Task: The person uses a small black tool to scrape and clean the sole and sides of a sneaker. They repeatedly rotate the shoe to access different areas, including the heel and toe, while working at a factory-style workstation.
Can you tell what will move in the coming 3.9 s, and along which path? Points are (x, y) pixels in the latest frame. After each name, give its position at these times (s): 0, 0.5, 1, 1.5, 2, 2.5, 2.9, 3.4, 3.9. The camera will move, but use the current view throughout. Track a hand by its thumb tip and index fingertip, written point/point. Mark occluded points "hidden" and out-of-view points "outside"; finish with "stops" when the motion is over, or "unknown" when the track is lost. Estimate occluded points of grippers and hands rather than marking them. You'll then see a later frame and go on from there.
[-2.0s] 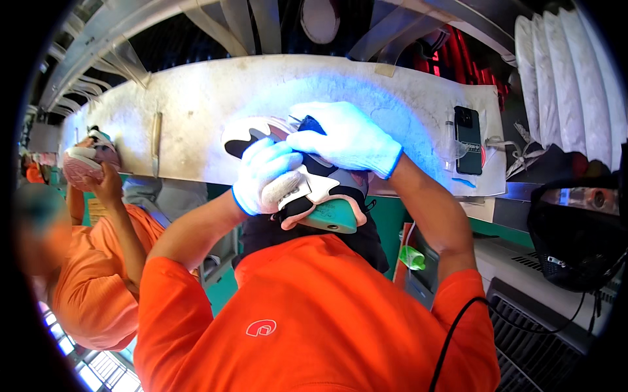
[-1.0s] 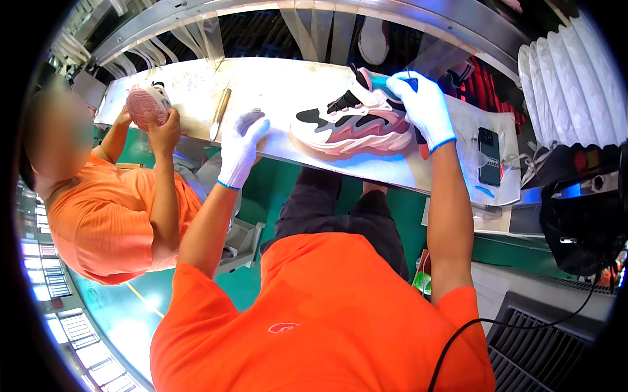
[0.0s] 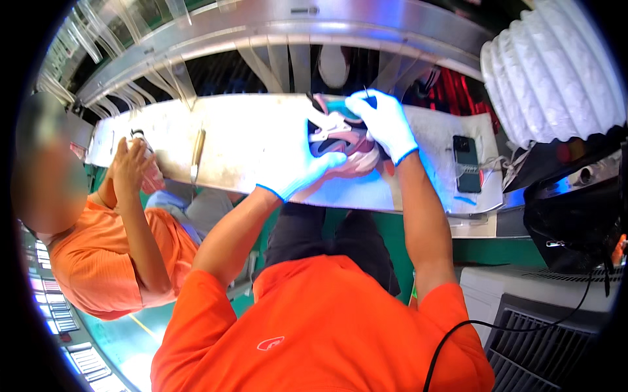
pink, black and white sneaker: (339, 143) (335, 128) (336, 126) (330, 134) (336, 147) hidden hidden hidden hidden
white and pink shoe sole: (333, 67) (333, 67) (333, 67) (333, 67) (333, 67) (333, 67) (333, 67) (328, 73) (322, 79)
left hand: (340, 155)/(317, 124) (325, 152)/(315, 106) (324, 144)/(316, 110) (328, 153)/(320, 116) (301, 159)/(272, 118) (303, 155)/(292, 139) (304, 152)/(295, 136) (347, 77)/(329, 64) (324, 58)/(324, 64)
right hand: (353, 100)/(354, 103) (367, 149)/(376, 148) (354, 144)/(365, 144) (386, 139)/(406, 123) (374, 148)/(368, 130) unknown

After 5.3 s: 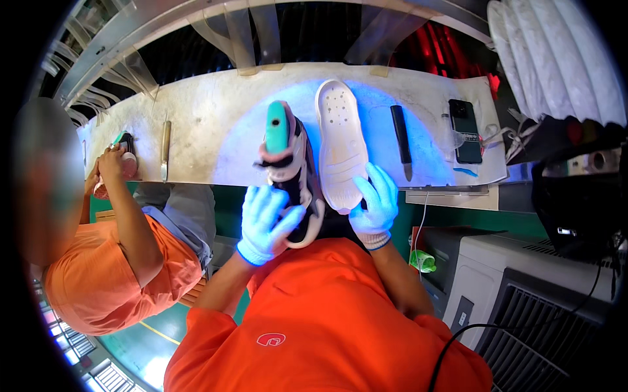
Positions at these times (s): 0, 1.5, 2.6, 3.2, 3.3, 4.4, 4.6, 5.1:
sneaker upper on a teal last: (291, 176) (326, 199) (334, 189) (342, 194) (344, 189) (322, 167) (317, 164) (307, 167)
white and pink shoe sole: (341, 147) (345, 264) (346, 257) (337, 254) (344, 252) (295, 225) (277, 216) (289, 210)
left hand: (292, 223)/(297, 211) (348, 271)/(329, 252) (337, 270)/(333, 221) (327, 260)/(334, 225) (325, 252)/(333, 215) (290, 255)/(293, 201) (292, 242)/(282, 191) (278, 224)/(269, 173)
right hand: (360, 192)/(359, 175) (349, 257)/(365, 242) (344, 250)/(392, 206) (322, 265)/(353, 220) (318, 261)/(350, 210) (279, 237)/(311, 180) (263, 231)/(297, 173) (289, 228)/(326, 186)

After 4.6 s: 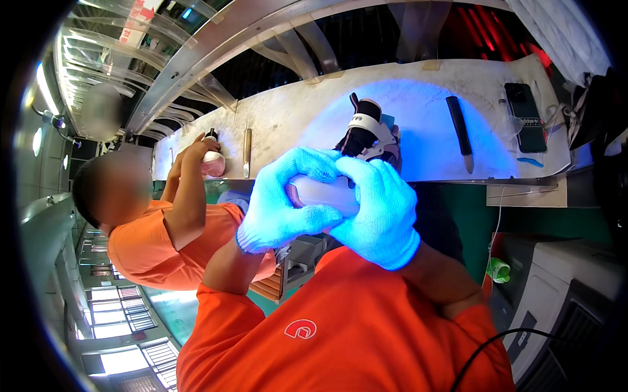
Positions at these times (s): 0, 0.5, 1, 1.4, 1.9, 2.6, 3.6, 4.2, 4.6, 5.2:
sneaker upper on a teal last: (358, 152) (354, 156) (350, 145) (351, 127) (350, 136) (338, 133) (352, 141) (341, 140) (343, 139) (358, 157)
white and pink shoe sole: (324, 198) (339, 195) (331, 186) (330, 163) (329, 168) (325, 162) (336, 168) (324, 167) (316, 175) (341, 194)
left hand: (336, 221)/(330, 176) (324, 204)/(320, 162) (315, 193)/(311, 152) (325, 169)/(312, 129) (311, 173)/(302, 133) (318, 149)/(298, 129) (315, 185)/(318, 138) (313, 145)/(309, 120) (338, 170)/(321, 141) (318, 209)/(327, 142)
right hand: (315, 213)/(339, 159) (344, 215)/(372, 173) (338, 198)/(356, 152) (326, 181)/(348, 133) (338, 186)/(362, 165) (324, 171)/(347, 142) (346, 183)/(372, 141) (339, 180)/(360, 141) (329, 178)/(346, 143) (375, 210)/(403, 161)

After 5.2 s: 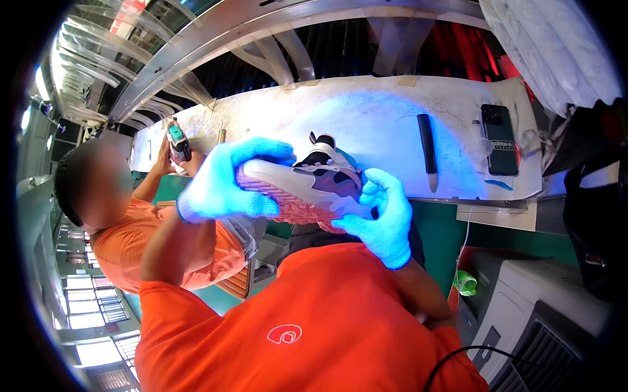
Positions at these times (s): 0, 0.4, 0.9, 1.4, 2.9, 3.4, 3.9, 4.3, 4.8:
sneaker upper on a teal last: (319, 169) (348, 171) (380, 174) (291, 202) (333, 209) (326, 203) (339, 203) (359, 176) (348, 153)
white and pink shoe sole: (299, 204) (366, 167) (402, 209) (274, 249) (339, 278) (325, 267) (331, 263) (375, 236) (374, 199)
left hand: (271, 218)/(289, 152) (303, 188)/(307, 152) (360, 239)/(350, 220) (294, 268)/(279, 238) (349, 284)/(347, 262) (333, 279)/(323, 239) (336, 267)/(324, 243) (376, 235)/(377, 207) (379, 213)/(376, 180)
right hand: (334, 220)/(366, 175) (369, 206)/(394, 167) (389, 249)/(438, 165) (263, 259)/(264, 217) (326, 309)/(337, 277) (321, 298)/(323, 257) (329, 289)/(328, 230) (370, 260)/(385, 199) (370, 213)/(382, 171)

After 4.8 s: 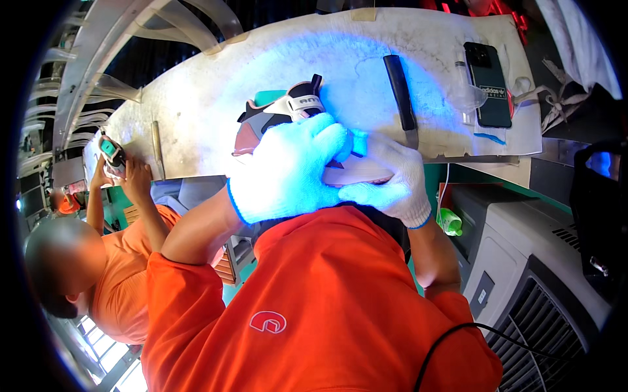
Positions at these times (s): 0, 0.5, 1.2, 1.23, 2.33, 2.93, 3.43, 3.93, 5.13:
sneaker upper on a teal last: (299, 122) (302, 133) (303, 124) (305, 122) (291, 95) (293, 102) (329, 155) (334, 163) (399, 162)
white and pink shoe sole: (343, 176) (320, 174) (327, 174) (328, 172) (341, 102) (351, 104) (397, 163) (417, 170) (445, 172)
left hand: (352, 193)/(342, 154) (302, 185)/(289, 157) (317, 181)/(305, 145) (318, 181)/(306, 144) (260, 162)/(248, 73) (287, 121)/(262, 74) (313, 198)/(297, 114) (311, 203)/(313, 109) (359, 192)/(349, 122)
right hand: (341, 192)/(348, 138) (342, 190)/(349, 138) (337, 187)/(347, 131) (338, 186)/(346, 130) (361, 47)/(311, 57) (393, 127)/outside (418, 252)/(443, 53) (408, 245)/(411, 87) (478, 215)/(491, 71)

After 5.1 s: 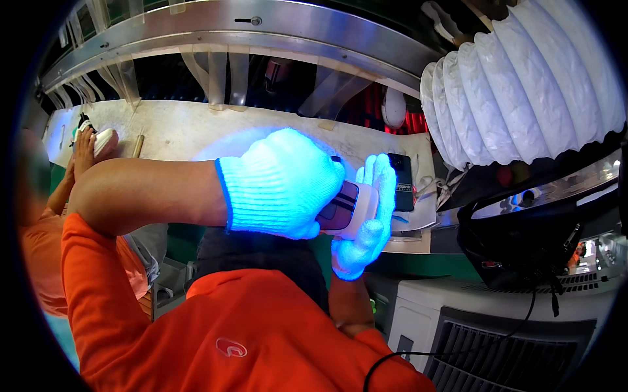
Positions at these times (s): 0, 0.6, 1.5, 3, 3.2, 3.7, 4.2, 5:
sneaker upper on a teal last: (337, 206) (335, 219) (315, 238) (229, 192) (228, 186) (222, 186) stops
white and pink shoe sole: (361, 212) (359, 214) (342, 232) (232, 230) (232, 224) (225, 221) (229, 222) (232, 224)
black-handled scraping tool: (336, 161) (336, 161) (336, 161) (287, 179) (271, 179) (273, 186) (271, 191) (257, 171)
left hand: (311, 222)/(312, 183) (316, 241)/(323, 197) (301, 277)/(320, 254) (223, 254)/(206, 156) (227, 248)/(210, 148) (219, 236)/(207, 163) (219, 225)/(207, 167) (214, 219)/(205, 172)
right hand: (379, 223)/(392, 165) (370, 220)/(371, 183) (372, 249)/(361, 214) (313, 144)/(302, 152) (314, 131)/(289, 155) (308, 142)/(285, 164) (315, 155)/(288, 176) (239, 132)/(243, 140)

